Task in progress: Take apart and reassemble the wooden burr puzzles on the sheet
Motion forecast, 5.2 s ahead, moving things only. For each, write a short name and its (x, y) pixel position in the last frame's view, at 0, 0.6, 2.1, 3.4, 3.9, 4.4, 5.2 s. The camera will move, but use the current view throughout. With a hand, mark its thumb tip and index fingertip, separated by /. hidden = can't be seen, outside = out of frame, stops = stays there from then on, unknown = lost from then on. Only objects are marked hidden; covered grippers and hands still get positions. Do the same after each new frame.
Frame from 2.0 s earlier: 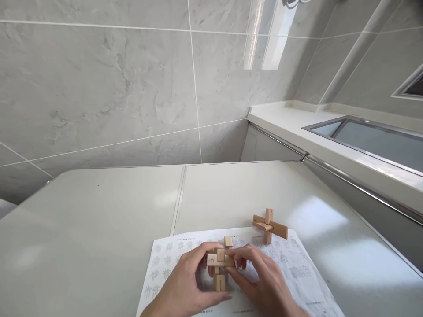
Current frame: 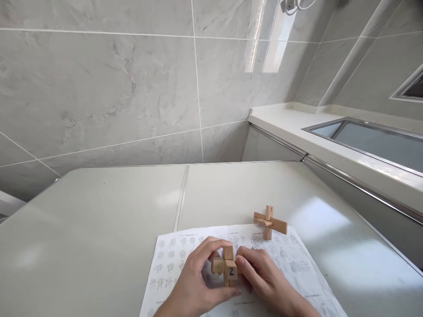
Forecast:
small wooden block burr puzzle: (226, 267) (245, 226) (249, 221) stops
left hand: (242, 296)/(233, 251) (204, 231)/(199, 216) (165, 213)/(166, 218) (178, 226)/(177, 223) stops
right hand: (235, 256)/(246, 281) (245, 228)/(244, 244) (234, 251)/(240, 265) (237, 238)/(238, 252) stops

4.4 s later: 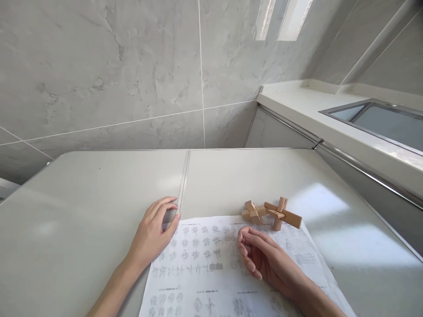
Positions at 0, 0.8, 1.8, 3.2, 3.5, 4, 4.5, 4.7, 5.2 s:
flat C-notched wooden piece marked 1: (284, 215) (284, 215) (284, 215) (284, 211) (283, 211) (284, 212) (283, 210) (290, 214) (258, 258)
flat wooden piece with oval slot marked 2: (277, 214) (277, 214) (277, 214) (277, 211) (276, 211) (275, 210) (280, 214) (288, 213) (262, 249)
flat notched wooden piece marked 3: (280, 213) (280, 213) (280, 213) (282, 203) (281, 203) (284, 204) (290, 208) (295, 208) (251, 261)
left hand: (178, 216)/(178, 212) (178, 215)/(177, 212) (177, 215)/(177, 212) (179, 215)/(178, 212) (178, 215)/(178, 212) (178, 215)/(178, 212) (178, 216)/(177, 212) (178, 215)/(178, 212) (200, 252)/(214, 249)
right hand: (244, 231)/(243, 243) (244, 231)/(243, 242) (250, 229)/(258, 254) (281, 208)/(284, 232) (281, 206)/(282, 230) (277, 209)/(286, 232) (281, 211)/(289, 234) (277, 216)/(287, 242) (247, 266)/(248, 280)

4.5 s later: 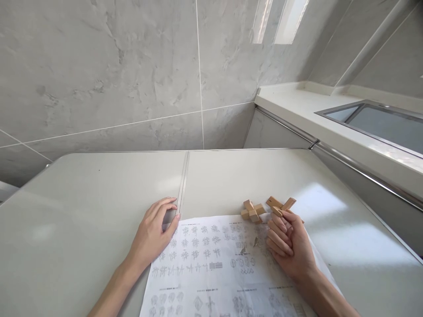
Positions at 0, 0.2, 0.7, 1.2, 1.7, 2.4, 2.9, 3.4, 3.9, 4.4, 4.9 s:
flat C-notched wooden piece marked 1: (281, 209) (288, 213) (257, 256) (237, 299) (216, 269) (218, 281) (217, 277) (219, 257) (218, 261) (219, 259) (212, 277)
flat wooden piece with oval slot marked 2: (278, 212) (285, 211) (261, 247) (239, 285) (227, 268) (233, 286) (230, 285) (218, 272) (218, 270) (218, 268) (216, 259)
flat notched wooden piece marked 3: (288, 206) (292, 206) (250, 259) (232, 304) (222, 276) (224, 285) (222, 285) (215, 265) (216, 263) (216, 261) (226, 266)
left hand: (178, 216)/(177, 213) (178, 215)/(178, 212) (200, 251)/(214, 248) outside/(237, 265) outside/(216, 237) outside/(215, 242) outside/(218, 239) (229, 314)/(222, 237) (225, 302)/(222, 236) (227, 300)/(219, 235) (219, 282)/(225, 242)
right hand: (278, 209)/(287, 232) (275, 215)/(285, 239) (246, 263)/(247, 277) (235, 315)/(252, 316) (234, 264)/(239, 279) (235, 268)/(233, 281) (237, 274)/(237, 288) (235, 264)/(227, 267) (235, 262)/(229, 263) (235, 260)/(228, 260) (235, 269)/(240, 274)

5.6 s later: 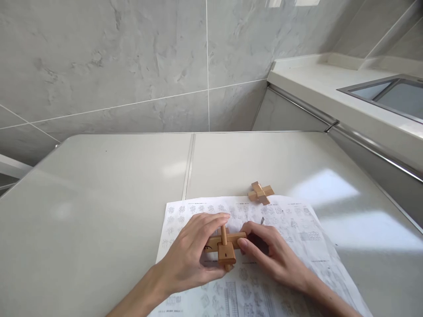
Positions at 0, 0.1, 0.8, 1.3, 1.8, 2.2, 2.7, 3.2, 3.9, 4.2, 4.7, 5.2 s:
flat C-notched wooden piece marked 1: (226, 252) (228, 253) (229, 252) (227, 247) (227, 247) (227, 248) (228, 247) (226, 249) (218, 241) (203, 210) (196, 207) (199, 209)
flat wooden piece with oval slot marked 2: (224, 237) (226, 238) (227, 240) (226, 233) (226, 237) (226, 239) (227, 238) (225, 240) (224, 244) (223, 246) (227, 240) (227, 240)
flat notched wooden piece marked 3: (224, 241) (224, 242) (224, 245) (220, 241) (220, 241) (221, 242) (222, 241) (220, 242) (217, 252) (219, 247) (222, 239) (221, 240)
left hand: (226, 262)/(231, 222) (229, 264)/(233, 222) (235, 272)/(234, 222) (234, 282)/(217, 205) (232, 275)/(219, 208) (234, 280)/(223, 213) (233, 277)/(224, 216) (230, 288)/(230, 223) (226, 282)/(224, 215) (211, 225)/(197, 189) (202, 218)/(193, 193) (207, 223)/(208, 204)
right hand: (238, 239)/(247, 254) (236, 241)/(245, 256) (234, 252)/(244, 265) (236, 246)/(245, 259) (234, 249)/(248, 260) (235, 249)/(250, 261) (236, 251)/(253, 261) (236, 248)/(242, 259) (229, 256)/(232, 266) (231, 251)/(237, 262) (233, 244)/(249, 258) (233, 244)/(249, 258)

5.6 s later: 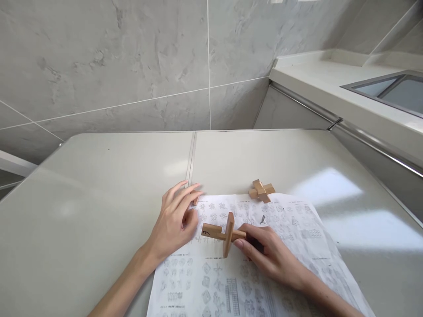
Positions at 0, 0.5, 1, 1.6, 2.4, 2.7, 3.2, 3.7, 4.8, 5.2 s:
flat wooden piece with oval slot marked 2: (229, 234) (231, 240) (245, 252) (250, 254) (244, 247) (244, 242) (244, 236) (246, 254) (245, 228) (245, 224)
flat notched wooden piece marked 3: (223, 233) (225, 236) (224, 241) (228, 241) (225, 232) (224, 229) (224, 227) (227, 238) (221, 218) (221, 221)
left hand: (194, 211)/(204, 196) (217, 228)/(216, 236) (217, 232)/(218, 241) (218, 230)/(219, 237) (212, 220)/(215, 228) (212, 218)/(213, 226) (212, 217)/(211, 226) (215, 223)/(215, 232) (211, 221)/(207, 227) (216, 227)/(208, 240)
right hand: (235, 240)/(251, 254) (241, 249)/(235, 242) (249, 261)/(244, 244) (249, 260)/(248, 245) (246, 245)/(244, 237) (246, 238)/(244, 236) (246, 231)/(243, 234) (248, 255)/(248, 243) (243, 229)/(242, 210) (248, 227)/(246, 205)

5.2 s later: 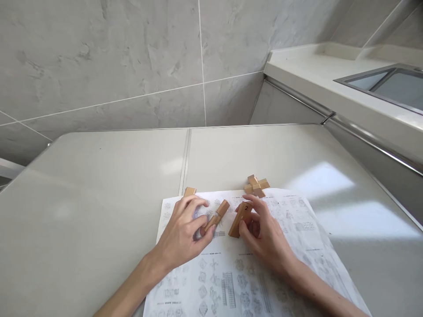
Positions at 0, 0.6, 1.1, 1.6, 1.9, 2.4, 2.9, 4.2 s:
small wooden block burr puzzle: (256, 187) (256, 187) (256, 187) (256, 187) (256, 187) (256, 187) (256, 187) (218, 241)
flat wooden piece with oval slot marked 2: (240, 220) (235, 224) (211, 222) (202, 213) (195, 207) (188, 204) (186, 207) (184, 200)
flat notched wooden piece marked 3: (216, 217) (215, 214) (203, 220) (194, 218) hidden hidden hidden (173, 206)
left hand: (211, 225)/(203, 237) (210, 222)/(203, 230) (217, 231)/(216, 211) (209, 219)/(210, 196) (199, 210)/(199, 192) (192, 205)/(191, 188) (194, 207)/(200, 193) (223, 273)/(225, 224)
right hand: (243, 223)/(241, 201) (240, 218)/(233, 207) (235, 233)/(221, 221) (236, 232)/(222, 221) (237, 231)/(223, 223) (240, 223)/(232, 218) (251, 207)/(255, 186) (231, 247)/(225, 239)

